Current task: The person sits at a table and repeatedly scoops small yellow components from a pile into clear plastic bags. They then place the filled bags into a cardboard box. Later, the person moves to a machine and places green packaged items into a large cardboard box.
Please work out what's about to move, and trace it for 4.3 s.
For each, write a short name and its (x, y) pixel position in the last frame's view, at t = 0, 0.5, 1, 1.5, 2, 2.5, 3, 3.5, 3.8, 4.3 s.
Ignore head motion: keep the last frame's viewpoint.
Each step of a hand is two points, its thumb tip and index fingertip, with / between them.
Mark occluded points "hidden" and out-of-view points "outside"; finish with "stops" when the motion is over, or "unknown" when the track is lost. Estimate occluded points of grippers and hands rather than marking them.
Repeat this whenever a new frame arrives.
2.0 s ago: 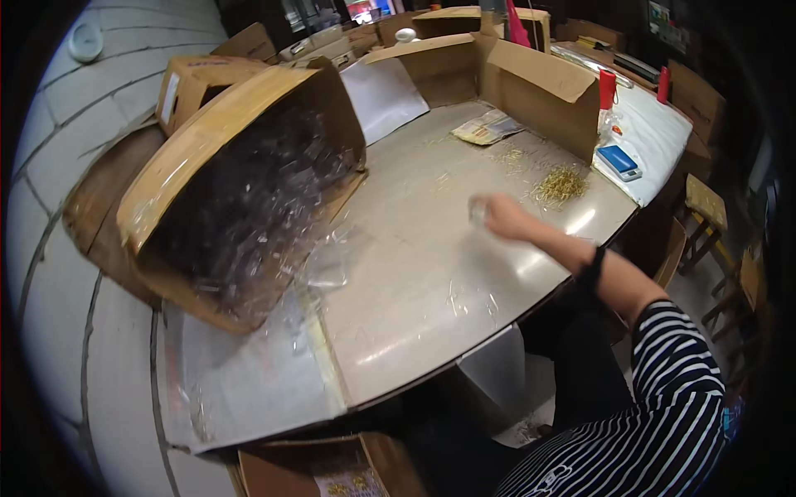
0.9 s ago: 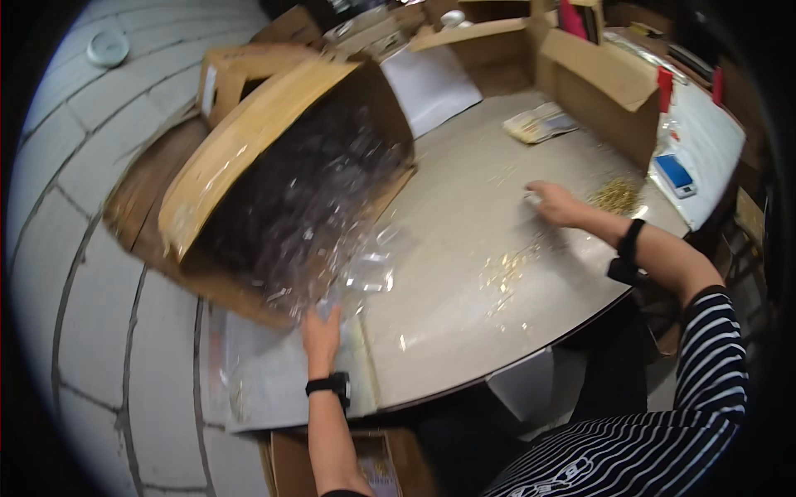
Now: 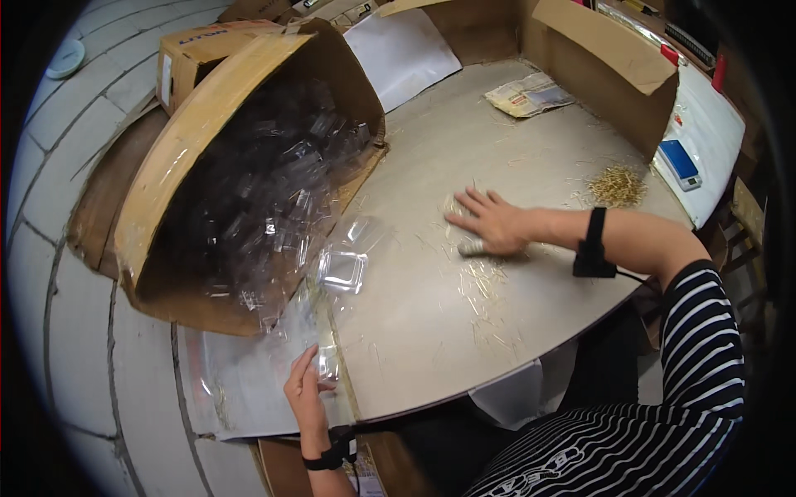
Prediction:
tangled clump of gold pins: (614, 188) (614, 188) (614, 188) (614, 188) (614, 188) (614, 188) (614, 188) (565, 148) (501, 165) (438, 171)
small clear plastic container: (325, 363) (405, 390) (510, 420) (522, 415) (520, 414) (514, 430) (502, 430) (503, 427) (503, 427) (510, 421)
left hand: (314, 368)/(315, 349) (371, 386)/(384, 369) (492, 408)/(508, 400) (500, 402)/(520, 396) (496, 403)/(513, 397) (497, 419)/(510, 415) (485, 424)/(497, 417) (482, 416)/(496, 412) (482, 417)/(497, 414) (490, 414)/(501, 409)
right hand: (461, 252)/(449, 213) (457, 282)/(448, 246) (449, 299)/(438, 268) (504, 379)/(481, 364) (548, 412)/(529, 405) (555, 408)/(537, 405) (560, 256)/(550, 228) (587, 158)/(588, 150) (519, 178)/(513, 172) (525, 246)/(519, 215)

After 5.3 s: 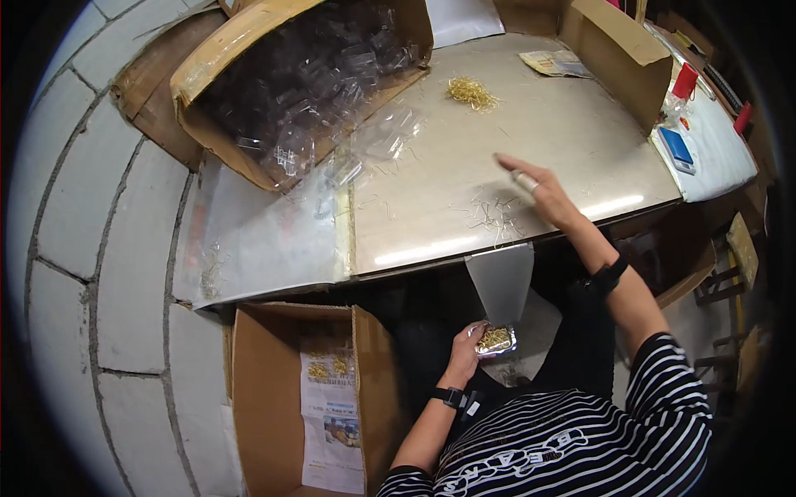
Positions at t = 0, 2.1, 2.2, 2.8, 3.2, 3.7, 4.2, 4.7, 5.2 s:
left hand: (479, 326)/(489, 323) (485, 330)/(493, 328) (485, 329)/(493, 327) (468, 326)/(475, 323) (489, 348)/(484, 315) (496, 348)/(487, 320) (499, 348)/(489, 320) (510, 356)/(492, 317) (509, 351)/(495, 321)
right hand: (516, 174)/(500, 157) (502, 328)/(496, 322) (503, 325)/(498, 319) (504, 343)/(489, 325) (527, 319)/(520, 294) (513, 324)/(511, 319) (511, 321)/(511, 317) (517, 316)/(516, 308) (524, 325)/(520, 316)

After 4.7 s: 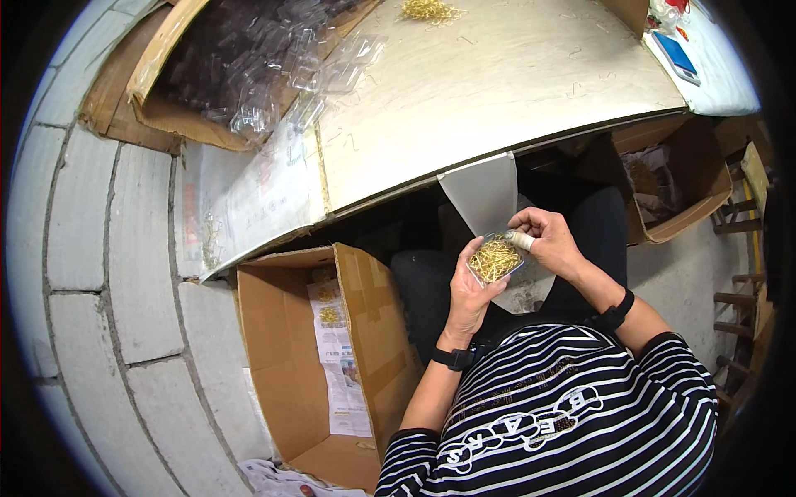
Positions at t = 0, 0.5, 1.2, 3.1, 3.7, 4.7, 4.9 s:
small clear plastic container: (495, 258) (496, 260) (491, 261) (488, 257) (471, 241) (532, 200) (522, 197)
left hand: (506, 282)/(484, 239) (506, 276)/(488, 243) (500, 276)/(485, 243) (468, 262)/(476, 242) (446, 241)/(460, 227) (520, 213)/(522, 215) (509, 208)/(523, 203)
right hand: (511, 236)/(510, 228) (520, 246)/(514, 236) (507, 247)/(496, 229) (508, 232)/(505, 230) (523, 241)/(523, 225) (525, 227)/(529, 221) (515, 228)/(515, 221)

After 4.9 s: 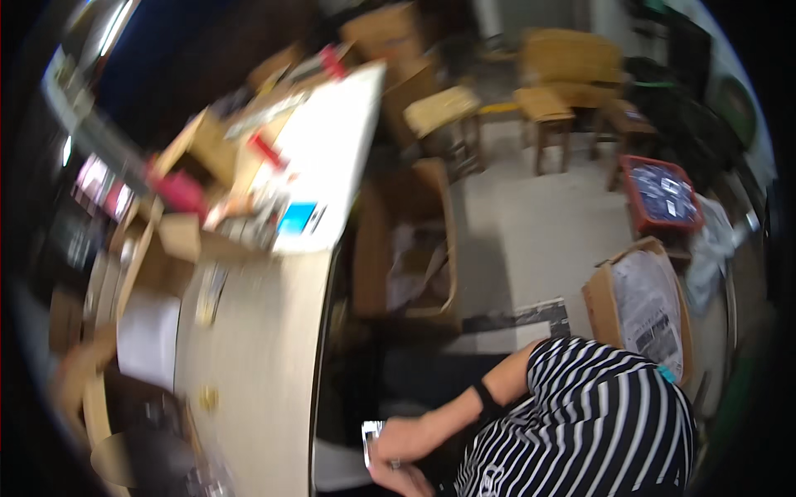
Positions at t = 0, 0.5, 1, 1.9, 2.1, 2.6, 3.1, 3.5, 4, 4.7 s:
tangled clump of gold pins: (209, 399) (209, 399) (209, 399) (209, 399) (209, 399) (217, 383) (248, 397) (230, 383) (210, 372) (211, 368)
small clear plastic container: (373, 441) (369, 493) outside hidden hidden hidden hidden hidden hidden hidden
left hand: (377, 452)/(380, 439) outside/(352, 490) outside outside outside outside outside outside stops
right hand: (391, 459)/(387, 455) (376, 463)/(364, 462) outside (369, 485)/(363, 483) (260, 427)/(259, 426) (211, 377)/(207, 379) (247, 377)/(249, 374) (228, 365)/(234, 371) (214, 358)/(216, 365) (214, 354)/(214, 357)

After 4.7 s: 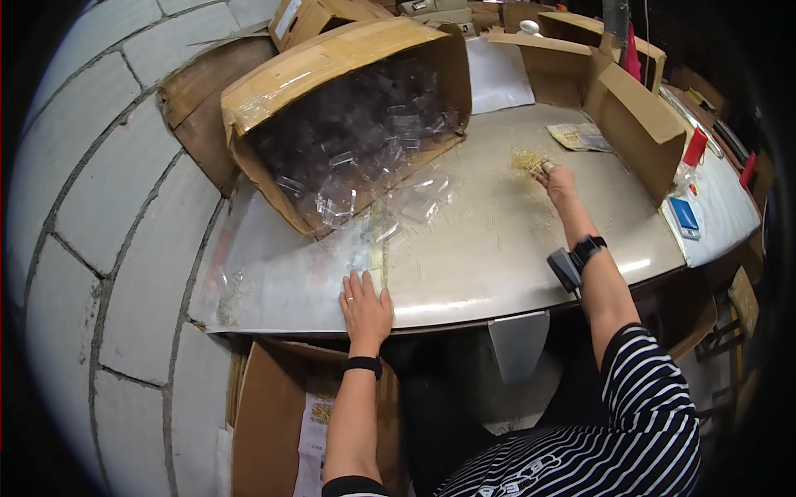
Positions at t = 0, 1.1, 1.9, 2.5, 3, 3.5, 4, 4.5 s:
tangled clump of gold pins: (529, 162) (546, 169) (559, 137) (580, 165) (560, 170) (572, 163) (583, 188) (588, 188)
small clear plastic container: hidden hidden (313, 259) (325, 267) (408, 293) (419, 294) (420, 289) (443, 404)
left hand: (383, 293)/(364, 274) (383, 294)/(363, 274) (317, 264)/(303, 264) (318, 261)/(316, 257) (400, 285)/(397, 271) (408, 289)/(409, 281) (407, 288)/(408, 276) (425, 392)/(438, 388)
right hand: (543, 161)/(537, 161) (562, 157)/(558, 163) (571, 143)/(559, 139) (589, 162)/(587, 170) (568, 163)/(565, 152) (582, 163)/(582, 163) (590, 177)/(591, 177) (593, 180)/(594, 180)

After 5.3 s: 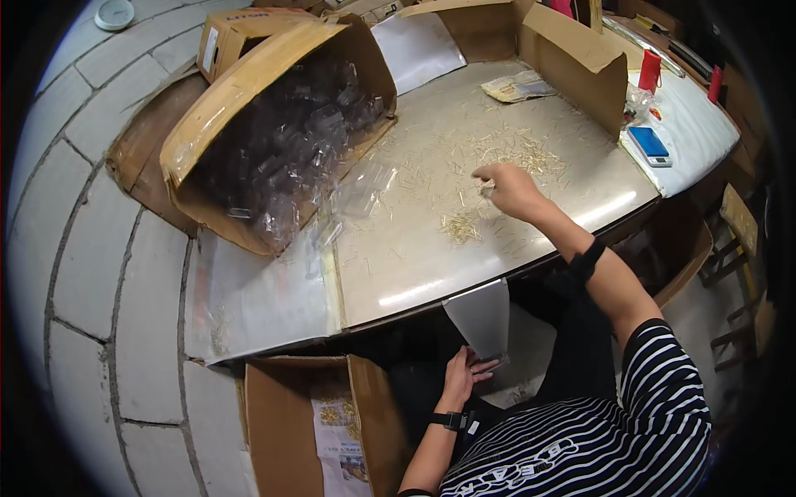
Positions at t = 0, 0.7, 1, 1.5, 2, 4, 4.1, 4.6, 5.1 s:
small clear plastic container: (485, 364) (493, 364) (495, 367) (498, 365) (494, 370) (486, 379) (484, 378) (474, 387) (470, 385)
left hand: (464, 345)/(482, 346) (473, 342)/(492, 340) (471, 344)/(492, 342) (478, 352)/(491, 350) (476, 356)/(487, 354) (471, 370)/(480, 360) (465, 368)/(478, 360) (462, 377)/(467, 374) (455, 375)/(464, 372)
right hand: (482, 189)/(479, 177) (441, 265)/(437, 235) (471, 311)/(461, 285) (502, 225)/(513, 193) (491, 208)/(484, 190) (489, 356)/(488, 349) (488, 353)/(486, 345) (371, 287)/(357, 280) (464, 233)/(445, 219)

